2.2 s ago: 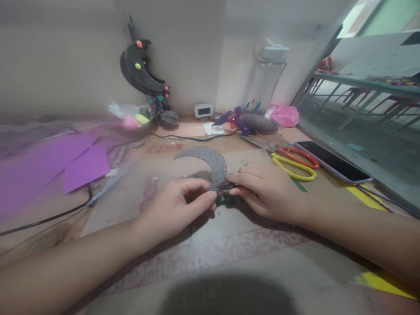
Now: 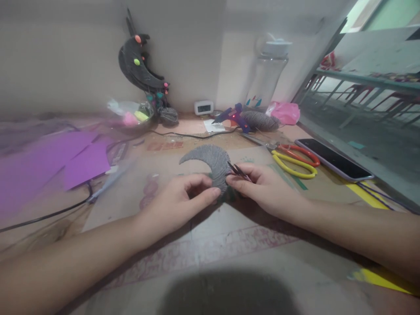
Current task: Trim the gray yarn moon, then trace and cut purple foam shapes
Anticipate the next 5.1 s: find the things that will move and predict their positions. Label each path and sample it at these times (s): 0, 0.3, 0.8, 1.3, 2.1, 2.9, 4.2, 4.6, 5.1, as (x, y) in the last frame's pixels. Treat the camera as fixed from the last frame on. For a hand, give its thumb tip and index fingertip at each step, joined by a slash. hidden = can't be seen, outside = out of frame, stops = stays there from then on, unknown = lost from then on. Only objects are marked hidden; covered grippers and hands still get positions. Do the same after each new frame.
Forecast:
gray yarn-wrapped crescent moon: (219, 164) (220, 164) (219, 164) (223, 163) (222, 164) (222, 161) (220, 154) (218, 158) (218, 158)
small dark thread snips: (241, 174) (242, 174) (242, 175) (245, 169) (243, 175) (243, 172) (233, 180) stops
left hand: (220, 190)/(214, 202) (216, 184)/(215, 206) (219, 197)/(209, 206) (220, 196)/(211, 200) (218, 190)/(211, 202) (219, 195)/(210, 199) (212, 187)/(206, 192) (212, 190)/(204, 196) (213, 189)/(205, 196)
right hand: (221, 183)/(227, 188) (222, 182)/(229, 190) (223, 182)/(227, 190) (227, 173)/(234, 184) (223, 184)/(232, 191) (225, 181)/(234, 189) (234, 182)/(227, 178) stops

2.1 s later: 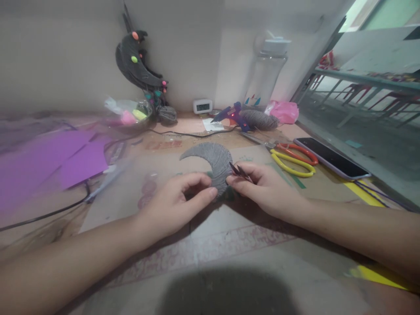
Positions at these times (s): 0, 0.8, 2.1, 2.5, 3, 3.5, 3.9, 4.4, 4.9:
gray yarn-wrapped crescent moon: (220, 163) (221, 160) (219, 153) (217, 157) (217, 157) (214, 160) (219, 157) (216, 160) (217, 161)
small dark thread snips: (242, 174) (242, 171) (232, 179) (230, 181) stops
left hand: (217, 189)/(210, 201) (218, 194)/(209, 198) (211, 186)/(205, 191) (211, 189)/(203, 195) (212, 188)/(204, 195) (212, 191)/(202, 199) stops
right hand: (222, 183)/(231, 189) (224, 180)/(233, 188) (233, 181)/(226, 177) (231, 182)/(225, 178) (232, 182)/(226, 177) (231, 183)/(226, 181) stops

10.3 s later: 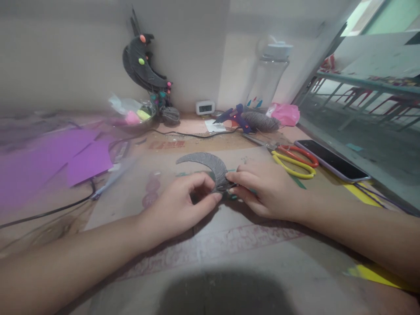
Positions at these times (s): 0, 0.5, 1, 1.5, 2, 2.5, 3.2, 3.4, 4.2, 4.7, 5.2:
gray yarn-wrapped crescent moon: (217, 166) (218, 166) (218, 165) (225, 155) (224, 162) (223, 165) (221, 168) (222, 167) (221, 168) (214, 160) (212, 161)
small dark thread snips: (231, 186) (232, 185) (235, 184) (256, 161) (246, 172) (245, 170) (243, 174) (243, 173) (241, 169) (238, 169) (236, 182)
left hand: (218, 194)/(212, 201) (217, 194)/(212, 201) (218, 193)/(212, 200) (220, 188)/(214, 193) (224, 195)/(213, 200) (216, 179)/(213, 202) (222, 199)/(211, 204) (222, 200)/(212, 203) (224, 199)/(210, 201) (219, 187)/(209, 197) (215, 187)/(203, 196)
right hand: (233, 188)/(229, 186) (234, 188)/(230, 188) (233, 189)/(228, 181) (241, 170)/(245, 162) (228, 176)/(238, 185) (227, 174)/(227, 181) (223, 185)/(235, 191) (224, 181)/(240, 190) (226, 177)/(245, 191) (231, 175)/(226, 175) (237, 187)/(228, 179)

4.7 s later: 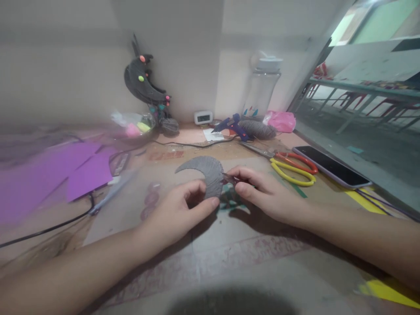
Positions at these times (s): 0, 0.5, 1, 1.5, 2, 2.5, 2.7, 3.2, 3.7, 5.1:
gray yarn-wrapped crescent moon: (213, 171) (210, 172) (211, 173) (211, 175) (212, 175) (214, 174) (216, 175) (221, 175) (221, 171) (226, 174)
small dark thread snips: (236, 180) (235, 193) (232, 193) (232, 195) (232, 195) (238, 192) (247, 179) (241, 186) (236, 192) (247, 177)
left hand: (217, 199)/(208, 209) (214, 198)/(202, 208) (215, 200)/(200, 209) (216, 201)/(200, 210) (216, 201)/(199, 210) (217, 201)/(203, 209) (218, 204)/(205, 212) (220, 201)/(210, 216) (220, 199)/(217, 207) (222, 206)/(217, 217)
right hand: (229, 187)/(224, 187) (235, 199)/(226, 190) (234, 195)/(227, 190) (233, 197)/(226, 191) (234, 197)/(226, 191) (236, 196)/(228, 190) (231, 188)/(232, 189) (229, 192)/(231, 198) (236, 199)/(230, 190) (230, 182)/(238, 193)

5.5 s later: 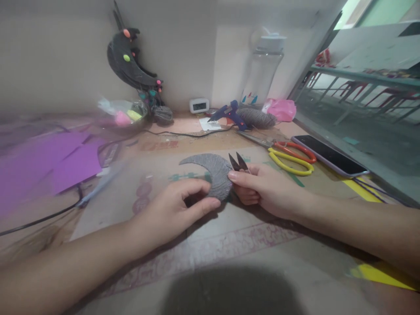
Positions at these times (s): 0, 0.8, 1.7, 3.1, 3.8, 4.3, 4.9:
gray yarn-wrapped crescent moon: (220, 170) (217, 163) (214, 160) (216, 161) (215, 164) (218, 160) (215, 164)
small dark thread snips: (241, 166) (238, 170) (233, 179) (232, 183) (230, 185) (234, 185) (230, 184)
left hand: (219, 198)/(212, 210) (214, 192)/(204, 206) (209, 190)/(200, 202) (212, 193)/(201, 204) stops
right hand: (227, 174)/(248, 185) (232, 172)/(231, 179) (232, 184)/(227, 177) (232, 188)/(228, 183) (230, 189)/(227, 184) (235, 191)/(228, 181) (232, 185)/(227, 183)

